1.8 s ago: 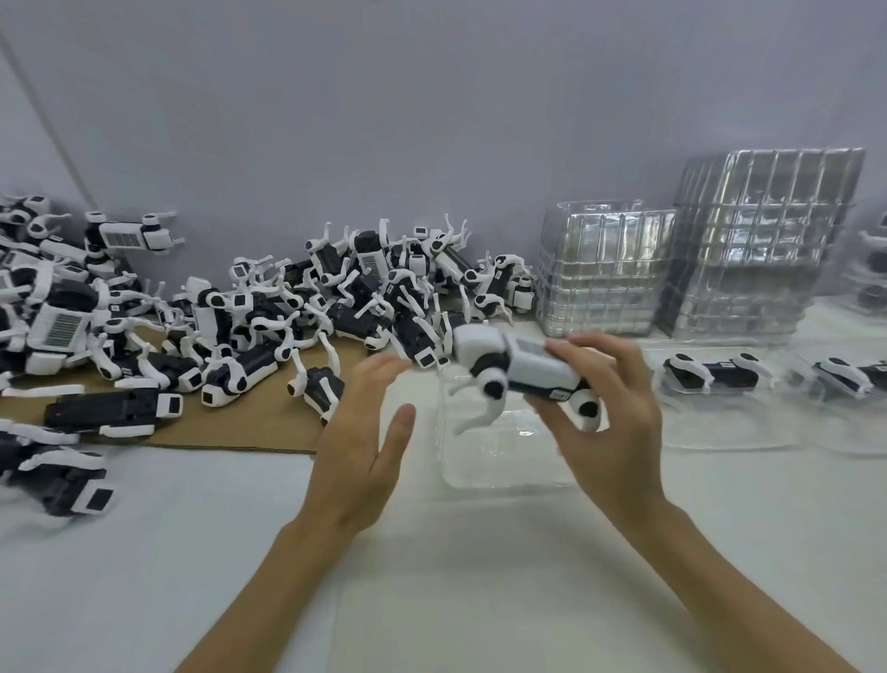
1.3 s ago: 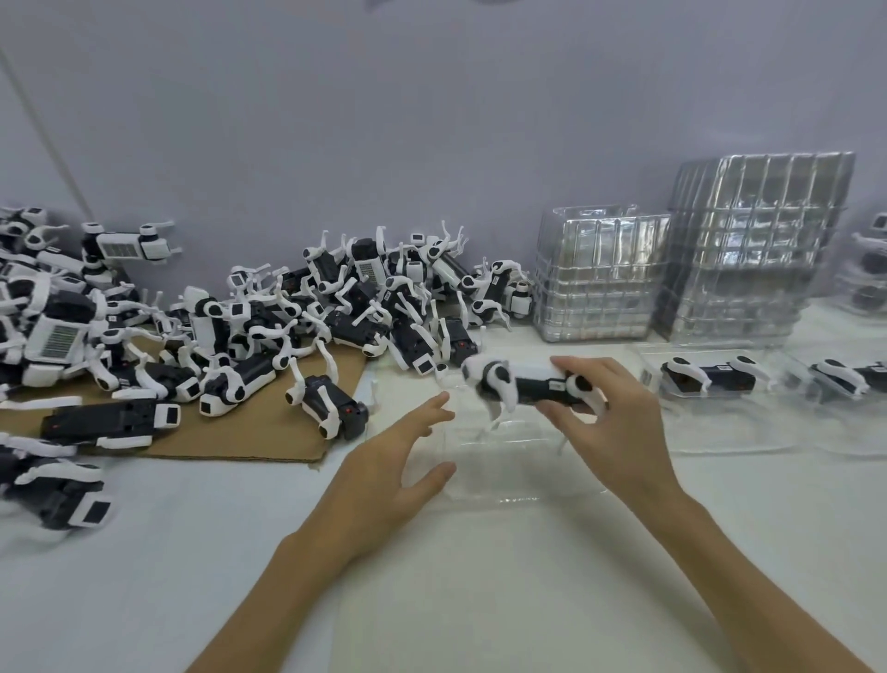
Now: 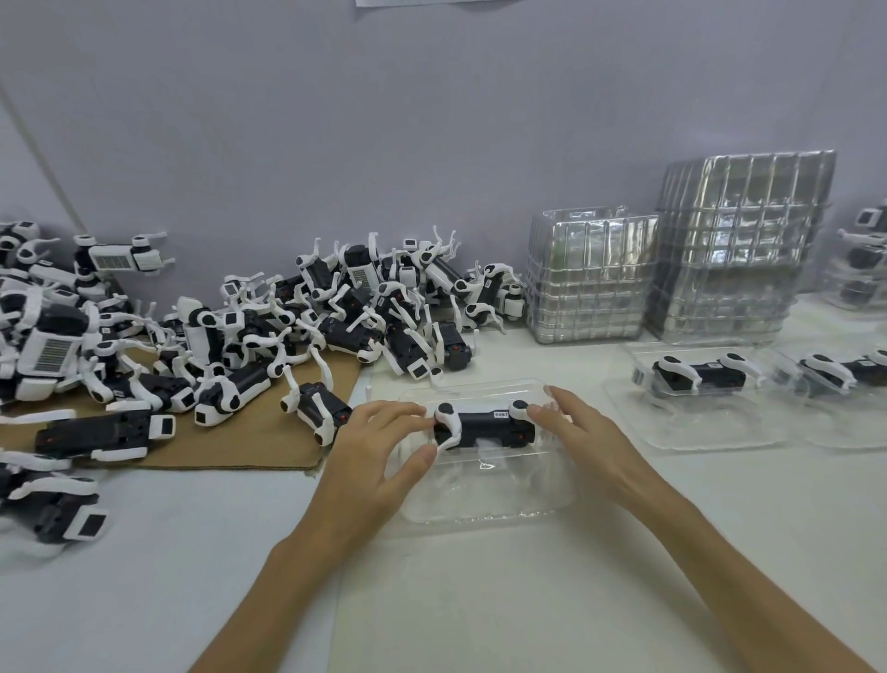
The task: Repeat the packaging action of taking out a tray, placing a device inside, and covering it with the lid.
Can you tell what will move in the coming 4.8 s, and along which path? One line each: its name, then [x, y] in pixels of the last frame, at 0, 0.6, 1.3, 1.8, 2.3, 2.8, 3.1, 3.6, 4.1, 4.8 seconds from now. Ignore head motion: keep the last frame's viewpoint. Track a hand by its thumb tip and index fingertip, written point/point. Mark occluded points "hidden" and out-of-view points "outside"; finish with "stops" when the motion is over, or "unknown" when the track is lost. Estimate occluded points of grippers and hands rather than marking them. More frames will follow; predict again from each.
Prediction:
black and white robot dog: [485, 426] [482, 425] [478, 422] [466, 401] [467, 408] [492, 418] [495, 412] [560, 395] [559, 391] [682, 372]
clear plastic tray: [485, 461] [483, 459] [480, 453] [466, 411] [467, 417] [497, 446] [491, 442] [552, 428] [567, 419] [689, 404]
left hand: [431, 442]/[437, 422] [425, 436]/[441, 413] [438, 437]/[437, 400] [436, 429]/[379, 360] [433, 436]/[384, 363] [414, 421]/[411, 381] [430, 437]/[409, 391] [424, 435]/[422, 402] [423, 437]/[422, 404] [425, 442]/[423, 406]
right hand: [534, 403]/[539, 381] [532, 408]/[538, 382] [528, 402]/[520, 388] [523, 416]/[543, 337] [524, 413]/[539, 351] [546, 399]/[549, 384] [517, 422]/[500, 393] [567, 394]/[560, 414] [435, 407]/[464, 360] [579, 369]/[603, 350]

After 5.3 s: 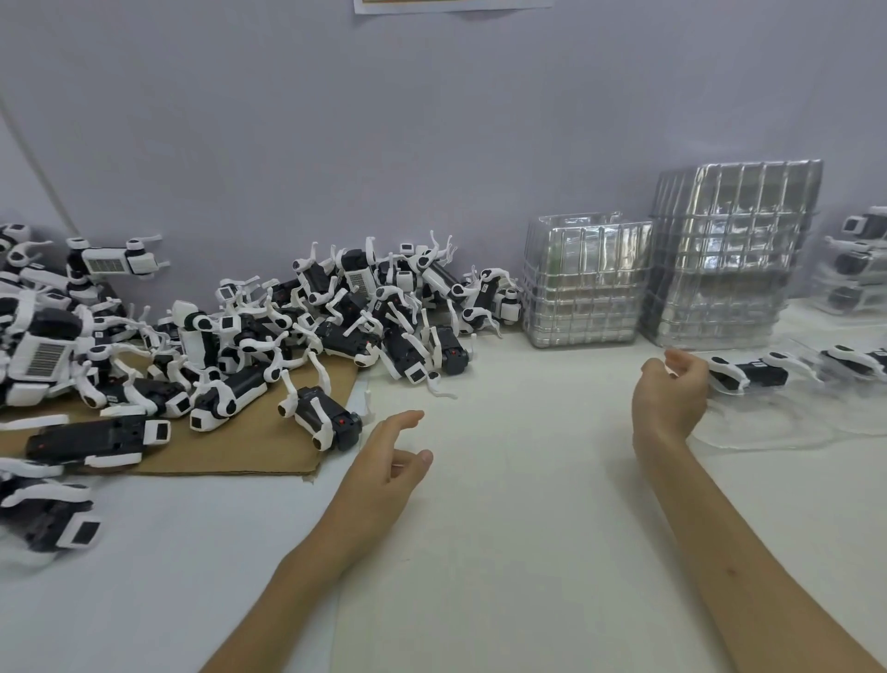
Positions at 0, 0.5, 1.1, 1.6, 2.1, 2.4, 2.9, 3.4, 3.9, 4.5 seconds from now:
black and white robot dog: [748, 373] [730, 374] stops
clear plastic tray: [758, 405] [733, 403] stops
clear plastic tray: hidden hidden hidden [591, 201] [460, 403] [462, 414] [435, 414] [444, 401] [441, 407] [444, 393]
clear plastic tray: hidden hidden hidden [591, 193] [458, 396] [462, 406] [435, 406] [444, 391] [441, 396] [446, 381]
clear plastic tray: hidden hidden hidden [590, 197] [460, 399] [462, 410] [435, 410] [444, 397] [441, 401] [444, 388]
left hand: [425, 451]/[427, 415] [450, 484]/[456, 445] [451, 482]/[457, 442] [453, 485]/[459, 445] [460, 491]/[460, 440] [462, 481]/[466, 460] [459, 457]/[480, 441] [461, 459]/[479, 451] [444, 454]/[450, 458] [443, 453]/[448, 457]
right hand: [654, 367]/[665, 354] [555, 305]/[565, 270] [549, 284]/[548, 220] [547, 229]/[538, 158] [464, 463]/[453, 370] [440, 478]/[454, 389] [481, 459]/[472, 376] [469, 455]/[481, 415] [472, 440]/[463, 424] [458, 460]/[484, 441]

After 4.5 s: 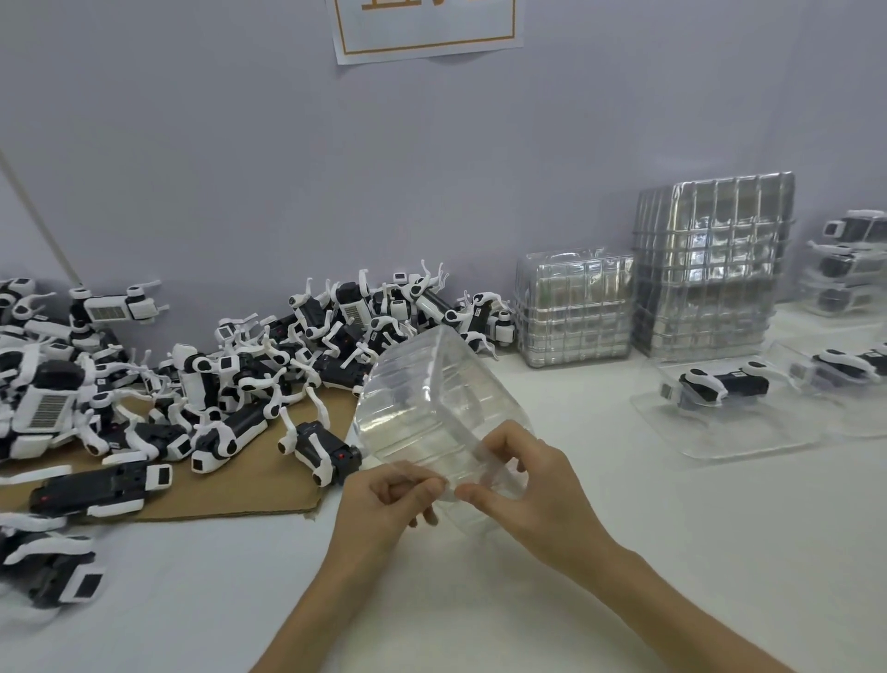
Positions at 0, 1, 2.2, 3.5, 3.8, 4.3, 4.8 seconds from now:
clear plastic tray: [438, 423] [431, 425] [365, 412] [453, 430] [464, 429] [473, 415] [448, 407]
clear plastic tray: [438, 412] [434, 411] [626, 306] [558, 388] stops
clear plastic tray: [438, 418] [432, 419] [364, 408] [451, 423] [462, 423] [471, 408] [445, 398]
left hand: [440, 483]/[446, 487] [466, 488]/[468, 479] [352, 433]/[374, 429] [459, 483]/[466, 488] [460, 480]/[464, 490] [459, 474]/[473, 481] [476, 495]/[478, 487]
right hand: [456, 490]/[480, 469] [458, 482]/[475, 473] [630, 372]/[635, 353] [451, 514]/[457, 488] [456, 500]/[451, 486] [473, 492]/[482, 458] [466, 494]/[475, 460]

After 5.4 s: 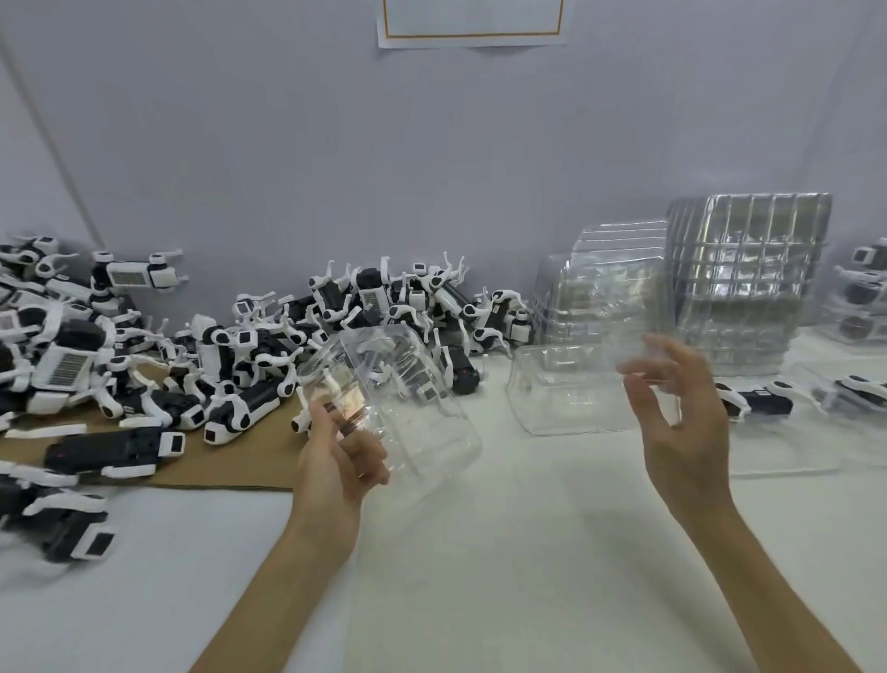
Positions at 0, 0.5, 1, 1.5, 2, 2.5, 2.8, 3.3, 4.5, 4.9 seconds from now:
black and white robot dog: [313, 413] [313, 413] [313, 413] [313, 413] [313, 413] [345, 433] [351, 425] [466, 384] [511, 414] [492, 461]
clear plastic tray: [392, 409] [429, 430] [439, 436] [485, 416] [459, 505] [484, 501] stops
clear plastic tray: [619, 305] [584, 359] [590, 377] stops
left hand: [321, 400]/[362, 417] [345, 409]/[370, 429] [387, 426]/[397, 439] [392, 417]/[392, 412] [420, 462]/[433, 445] [353, 425]/[340, 415] [349, 419]/[348, 456] [478, 471]/[461, 473] [397, 452]/[411, 405] [400, 455]/[441, 439]
right hand: [628, 375]/[638, 345] [629, 371]/[618, 318] [511, 443]/[508, 422] [578, 405]/[567, 400] [533, 450]/[514, 455] [526, 460]/[542, 469] [547, 435]/[553, 445] [518, 447]/[501, 378] [528, 440]/[528, 392] [528, 459]/[509, 432]

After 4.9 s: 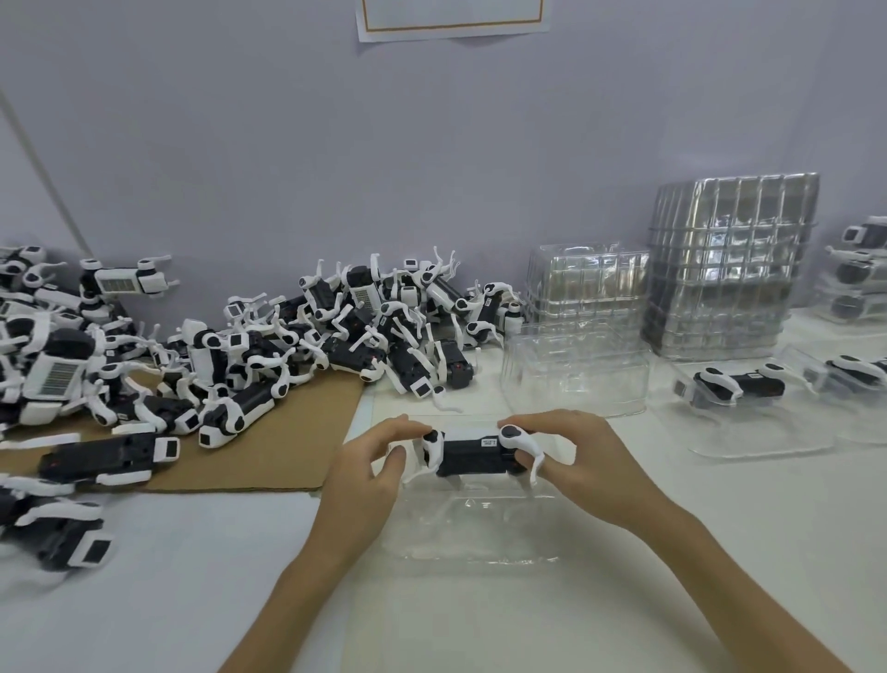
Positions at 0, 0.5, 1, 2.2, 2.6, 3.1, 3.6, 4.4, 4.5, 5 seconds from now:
black and white robot dog: [478, 454] [478, 453] [476, 448] [468, 428] [470, 419] [439, 405] [470, 424] [433, 417] [440, 418] [462, 456]
clear plastic tray: [474, 497] [471, 492] [473, 487] [468, 442] [470, 429] [429, 422] [452, 421] [432, 425] [438, 427] [458, 490]
left hand: [393, 451]/[433, 434] [420, 446]/[437, 431] [428, 450]/[401, 404] [447, 491]/[398, 396] [456, 488]/[389, 384] [442, 454]/[361, 386] [469, 475]/[384, 376] [427, 456]/[379, 406] [425, 455]/[378, 403] [401, 439]/[387, 418]
right hand: [520, 450]/[500, 424] [534, 418]/[513, 399] [527, 419]/[530, 394] [524, 419]/[528, 373] [526, 415]/[535, 370] [513, 482]/[463, 442] [499, 505]/[463, 463] [479, 492]/[459, 455] [482, 484]/[465, 460] [503, 463]/[485, 458]

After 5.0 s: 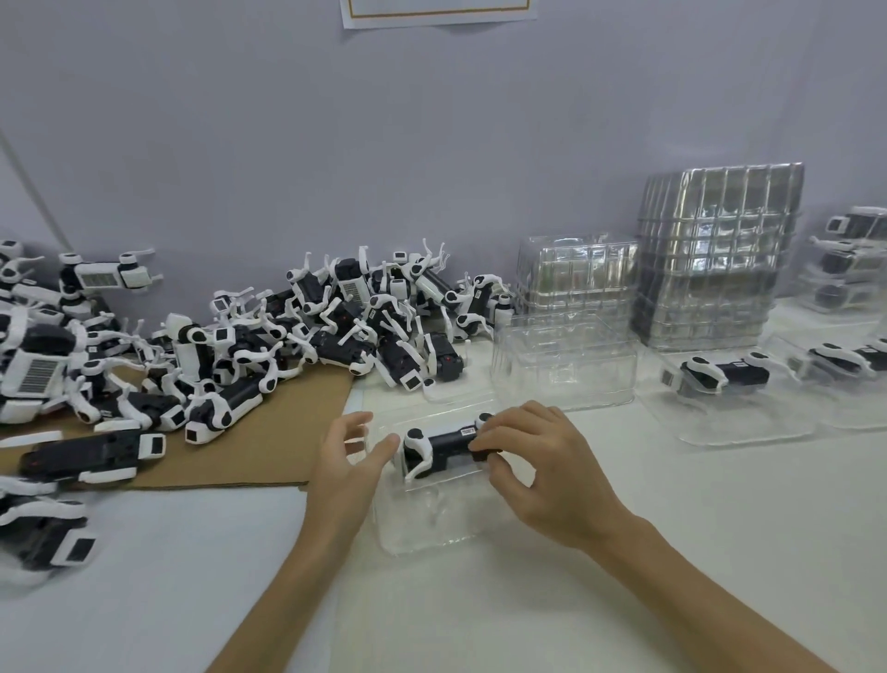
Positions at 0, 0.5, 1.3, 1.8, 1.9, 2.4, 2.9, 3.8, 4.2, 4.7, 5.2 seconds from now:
black and white robot dog: [450, 447] [529, 428] [612, 418] [653, 402] [648, 404] [712, 390] [729, 380] stops
clear plastic tray: [446, 482] [524, 456] [626, 452] [663, 436] [659, 437] [725, 424] [735, 409] stops
clear plastic tray: [564, 369] [564, 369] [564, 369] [564, 369] [564, 369] [564, 369] [564, 369] [502, 392] [460, 391] [455, 402] [405, 402]
clear plastic tray: [564, 359] [564, 359] [564, 359] [564, 359] [564, 359] [564, 359] [564, 359] [502, 383] [460, 383] [457, 391] [578, 307]
left hand: [390, 432]/[376, 411] [417, 445]/[419, 425] [414, 451]/[416, 429] [414, 450]/[416, 430] [414, 450]/[416, 431] [414, 451]/[419, 434] [419, 456]/[428, 446] [433, 467]/[419, 433] [460, 459]/[475, 457] [457, 457]/[468, 462] [387, 423]/[400, 423]
right hand: [492, 453]/[474, 449] [557, 401]/[546, 419] [501, 442]/[484, 434] [542, 407]/[528, 407] [510, 423]/[491, 409] [615, 391]/[609, 386] [631, 396]/[615, 393] [491, 413]/[493, 391] [473, 433]/[477, 410] [473, 431]/[477, 411] [566, 371]/[580, 352]

